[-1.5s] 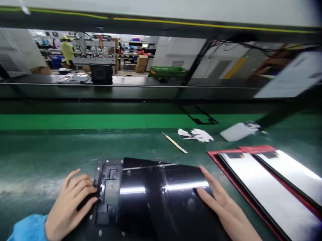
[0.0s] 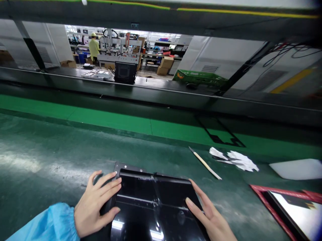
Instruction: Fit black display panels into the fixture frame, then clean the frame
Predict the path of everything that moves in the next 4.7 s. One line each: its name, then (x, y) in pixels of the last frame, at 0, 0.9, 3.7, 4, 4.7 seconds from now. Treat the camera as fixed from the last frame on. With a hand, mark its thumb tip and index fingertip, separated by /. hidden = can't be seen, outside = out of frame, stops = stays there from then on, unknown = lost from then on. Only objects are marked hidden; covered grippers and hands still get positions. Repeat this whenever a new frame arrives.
glossy black display panel: (156, 211) (157, 218) (137, 213) (138, 208) (150, 209)
left hand: (114, 203)/(122, 186) (107, 200)/(123, 188) unknown
right hand: (189, 196)/(190, 179) (186, 200)/(194, 182) outside/(207, 214) (198, 201)/(184, 184) (168, 185)/(157, 170)

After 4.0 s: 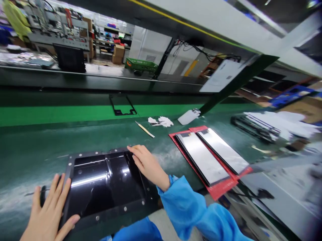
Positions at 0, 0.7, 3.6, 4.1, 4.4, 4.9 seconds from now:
glossy black display panel: (105, 184) (115, 179) (14, 110) stops
glossy black display panel: (202, 157) (202, 157) hidden hidden hidden (104, 175)
left hand: (79, 212)/(71, 180) (80, 210)/(70, 182) (73, 214)/(83, 197) (86, 215)/(93, 195) (79, 204)/(85, 187) (76, 196)/(77, 173)
right hand: (135, 155)/(127, 148) (114, 153)/(105, 145) unknown

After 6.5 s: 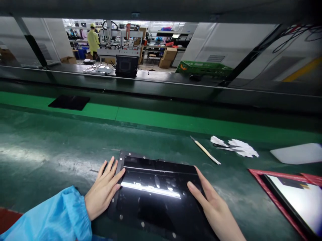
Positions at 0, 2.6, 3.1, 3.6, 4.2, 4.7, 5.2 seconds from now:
glossy black display panel: (158, 195) (147, 193) (149, 194) (153, 195) (160, 196) (165, 196) (177, 172)
right hand: (189, 179)/(194, 165) outside/(202, 188) (211, 220)/(208, 197) (182, 173)/(171, 163) (175, 161)/(162, 155) (198, 177)/(187, 172) unknown

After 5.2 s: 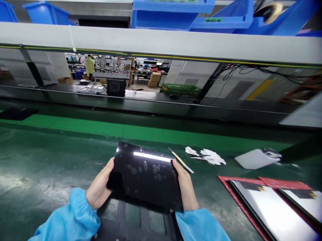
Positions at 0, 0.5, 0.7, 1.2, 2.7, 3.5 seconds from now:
glossy black display panel: (145, 177) (145, 173) (146, 173) (148, 171) (146, 169) (142, 172)
left hand: (114, 160)/(120, 155) (119, 163)/(120, 155) (117, 162)/(117, 154) (114, 162)/(113, 152) (118, 164)/(118, 152) (105, 154)/(119, 152)

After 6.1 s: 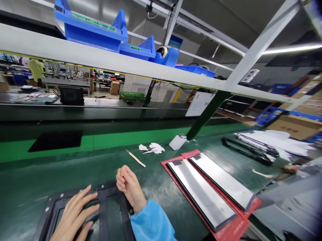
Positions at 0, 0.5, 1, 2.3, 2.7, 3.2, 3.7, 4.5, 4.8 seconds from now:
small white cleaning cloth: (143, 147) (143, 147) (142, 147) (94, 185) (94, 188) (96, 197) (96, 200) (94, 200) (89, 200)
left hand: (89, 219)/(98, 206) (89, 219)/(99, 206) (88, 215)/(99, 204) (88, 184)/(88, 187) (88, 186)/(90, 189) (89, 191)/(90, 192) (93, 194)/(93, 196) (93, 192)/(92, 194) (87, 188)/(90, 191)
right hand: (123, 169)/(125, 176) (127, 161)/(128, 166) (142, 140)/(143, 140) (97, 188)/(92, 190) (96, 186)/(95, 191) (96, 189)/(95, 193) (93, 195)/(88, 191) (91, 195)/(88, 193) (91, 195)/(91, 199)

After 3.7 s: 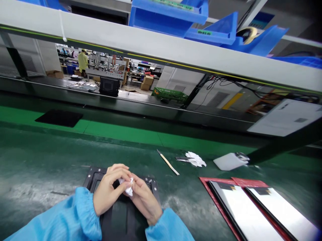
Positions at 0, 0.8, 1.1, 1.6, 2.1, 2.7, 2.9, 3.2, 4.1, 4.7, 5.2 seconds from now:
small white cleaning cloth: (129, 187) (127, 185) (123, 184) (128, 186) (126, 184) (126, 186) (127, 189) (126, 187) (123, 178) (120, 184) (121, 186)
left hand: (131, 181)/(131, 183) (131, 179)/(129, 181) (126, 173)/(126, 177) (130, 182)/(130, 184) (129, 178)/(129, 182) (128, 176)/(128, 180) (130, 183)/(130, 185) (129, 177)/(130, 180) (122, 172)/(122, 174) (125, 177)/(123, 180) (125, 177)/(124, 181)
right hand: (131, 182)/(125, 176) (130, 182)/(124, 178) (131, 181)/(128, 185) (132, 181)/(126, 179) (130, 181)/(125, 181) (130, 181)/(125, 182) (131, 180)/(127, 183) (129, 181)/(125, 182) (141, 173)/(140, 184) (138, 184)/(126, 183) (135, 188)/(124, 186)

